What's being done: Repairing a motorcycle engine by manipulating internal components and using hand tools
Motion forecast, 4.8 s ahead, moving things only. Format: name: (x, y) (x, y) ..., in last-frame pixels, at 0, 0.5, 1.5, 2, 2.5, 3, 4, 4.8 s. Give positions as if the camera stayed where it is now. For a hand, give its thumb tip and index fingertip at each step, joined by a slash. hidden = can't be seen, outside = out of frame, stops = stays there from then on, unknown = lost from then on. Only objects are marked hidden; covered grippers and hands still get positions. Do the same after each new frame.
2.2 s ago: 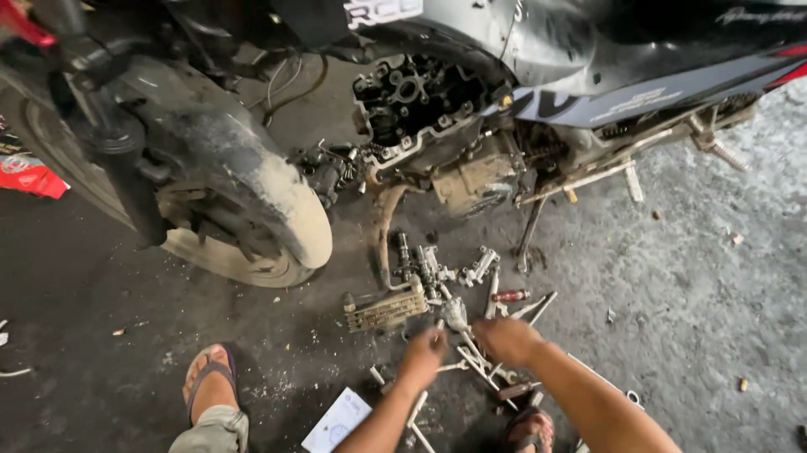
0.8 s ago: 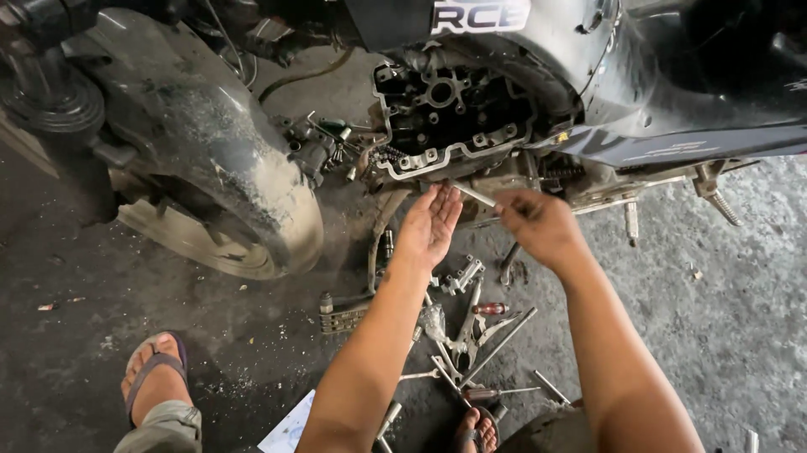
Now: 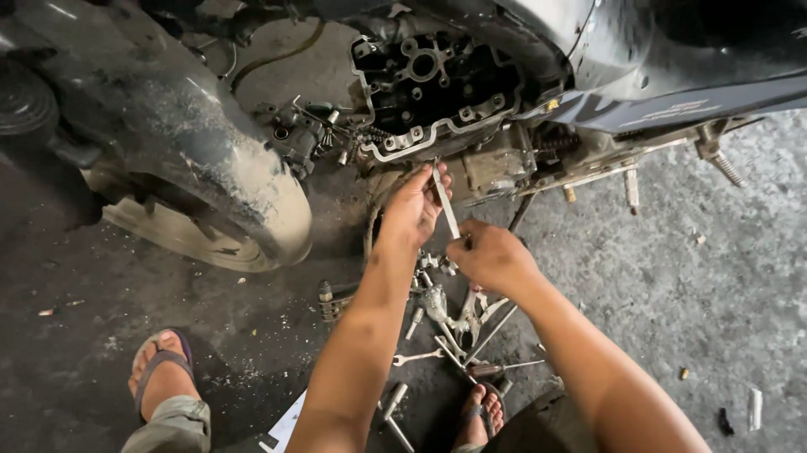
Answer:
silver offset ring wrench: (446, 208) (476, 182) (459, 202) (457, 202) (490, 172) (484, 186) (496, 208) (521, 193)
right hand: (446, 252)/(454, 239) (502, 211)/(498, 208) (470, 228)/(477, 211) (464, 229)/(463, 224) (519, 191)/(518, 178) (504, 213)/(499, 198) (500, 228)/(491, 229) (538, 215)/(524, 212)

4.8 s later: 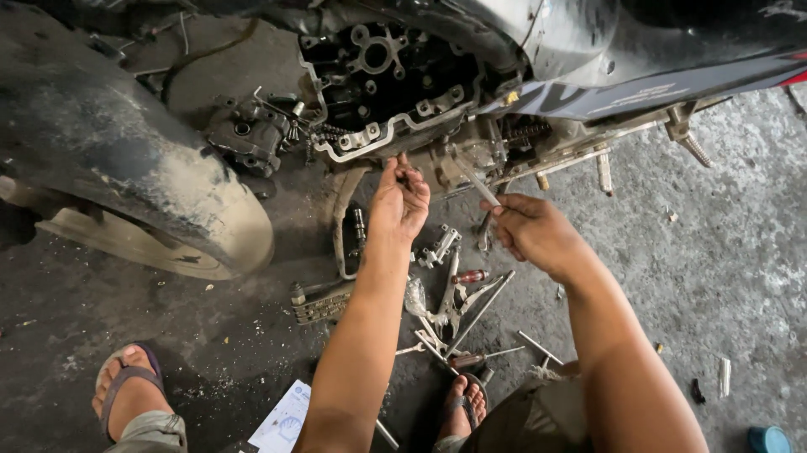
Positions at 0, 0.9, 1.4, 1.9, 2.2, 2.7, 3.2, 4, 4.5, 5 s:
silver offset ring wrench: (484, 191) (489, 176) (473, 182) (459, 184) (453, 187) (438, 173) (406, 202) (456, 189) stops
left hand: (394, 159)/(404, 156) (384, 173)/(400, 159) (410, 158)/(394, 162) (405, 160)/(361, 164) (388, 162)/(366, 163) (386, 168)/(395, 161) (390, 166)/(397, 168) (411, 164)/(367, 157) (417, 180)/(376, 167) (394, 175)/(372, 179)
right hand: (501, 214)/(488, 210) (510, 196)/(495, 188) (500, 203)/(487, 203) (487, 208)/(472, 207) (479, 209)/(465, 211) (469, 195)/(449, 194) (414, 246)/(412, 230) (470, 235)/(462, 233) stops

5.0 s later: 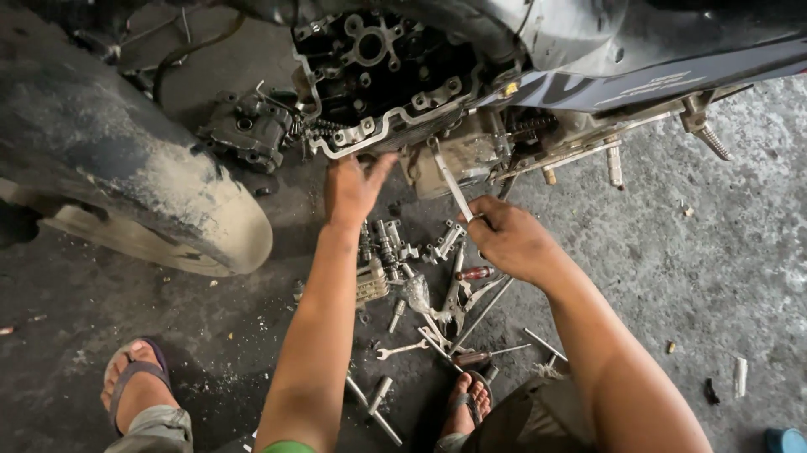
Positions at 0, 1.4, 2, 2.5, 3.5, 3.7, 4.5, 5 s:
silver offset ring wrench: (455, 187) (448, 188) (453, 186) (451, 188) (505, 170) (498, 165) (492, 157) (505, 152)
left hand: (394, 171)/(373, 175) (400, 162)/(381, 158) (409, 162)/(383, 155) (397, 166)/(384, 154) (445, 155)/(453, 146) (443, 140)/(444, 141) (441, 142)/(443, 137) (456, 135)/(453, 138)
right hand: (472, 237)/(463, 230) (466, 232)/(460, 225) (471, 231)/(464, 225) (470, 231)/(463, 223) (535, 193)/(517, 181) (531, 185)/(512, 173) (536, 198)/(521, 188) (543, 181)/(544, 161)

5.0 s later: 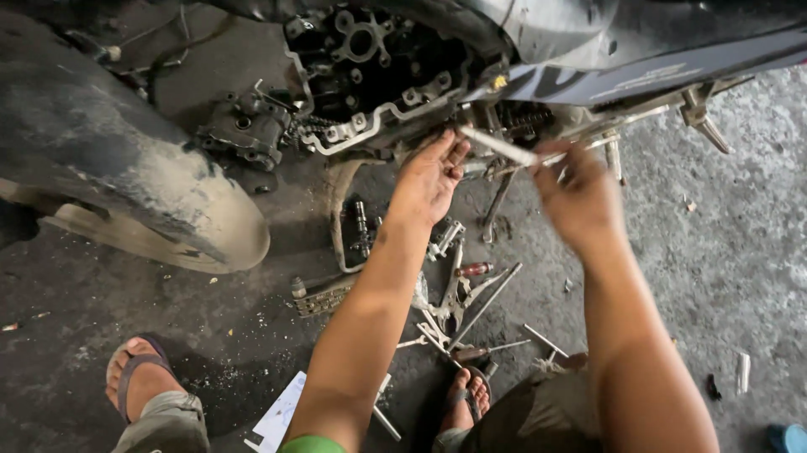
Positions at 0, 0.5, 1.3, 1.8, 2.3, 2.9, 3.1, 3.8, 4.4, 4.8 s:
silver offset ring wrench: (501, 147) (449, 171) (497, 158) (468, 168) (479, 155) stops
left hand: (452, 131)/(450, 135) (437, 135)/(452, 136) (445, 130)/(447, 133) (451, 141)/(461, 152) (440, 157)/(439, 137) (439, 159)/(440, 136) (446, 161)/(452, 139) (447, 170)/(449, 143) (364, 143)/(349, 118) (360, 142)/(345, 116)
right hand: (538, 176)/(539, 157) (442, 236)/(452, 225) (498, 181)/(502, 164) (475, 184)/(479, 165) (458, 148)/(449, 139) (450, 153)/(445, 136) (458, 155)/(453, 130) (451, 153)/(451, 132) (451, 143)/(451, 128) (448, 139)/(449, 126)

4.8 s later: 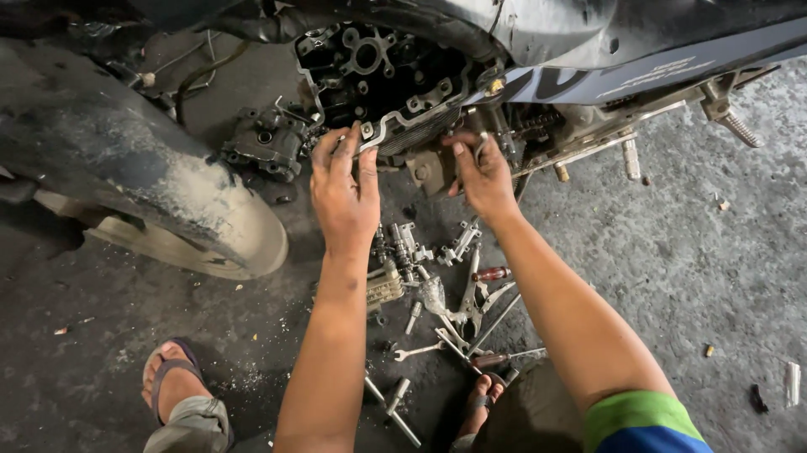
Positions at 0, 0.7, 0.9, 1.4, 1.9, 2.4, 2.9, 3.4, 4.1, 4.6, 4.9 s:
silver offset ring wrench: (482, 161) (481, 178) (464, 223) (442, 280) stops
left hand: (371, 152)/(356, 128) (369, 152)/(354, 129) (368, 157)/(353, 135) (362, 156)/(354, 131) (369, 155)/(352, 137) (370, 152)/(351, 133) (370, 153)/(354, 130) (370, 153)/(355, 130) (370, 151)/(354, 131) (354, 205)/(350, 193) (411, 267)/(410, 256)
right hand: (457, 146)/(458, 133) (460, 165)/(460, 160) (470, 219)/(464, 228) (455, 274)/(448, 278) (456, 137)/(472, 130) (451, 135)/(468, 135) (450, 137)/(463, 137) (449, 138)/(457, 137) (453, 136)/(456, 133) (443, 174)/(437, 159) (435, 251)/(431, 243)

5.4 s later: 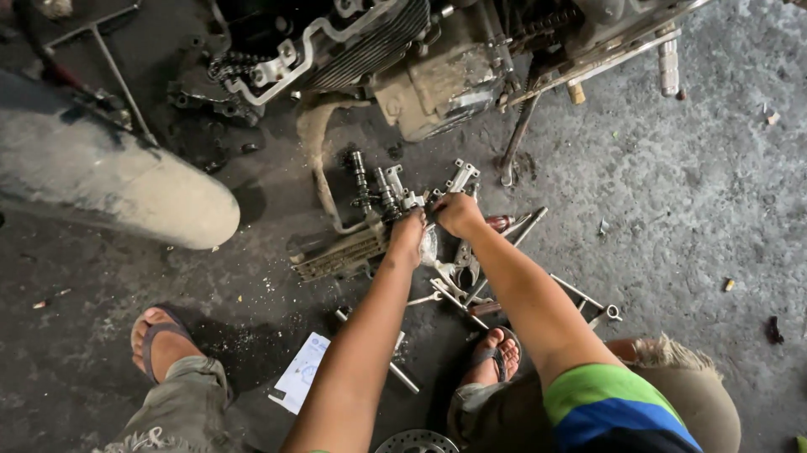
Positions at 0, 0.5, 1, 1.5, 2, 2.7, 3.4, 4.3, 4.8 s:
left hand: (423, 210)/(431, 216) (414, 180)/(415, 173) (198, 99)/(196, 84) (200, 101)/(214, 95) (237, 65)/(254, 58) (244, 60)/(279, 68) (224, 64)/(275, 109) (232, 64)/(276, 57) (240, 62)/(280, 60)
right hand: (435, 209)/(433, 207) (449, 180)/(446, 171) (423, 87)/(446, 52) (399, 34)/(447, 9) (290, 60)/(320, 49) (269, 24)/(265, 10) (299, 41)/(263, 7) (258, 29)/(258, 7) (285, 29)/(254, 5)

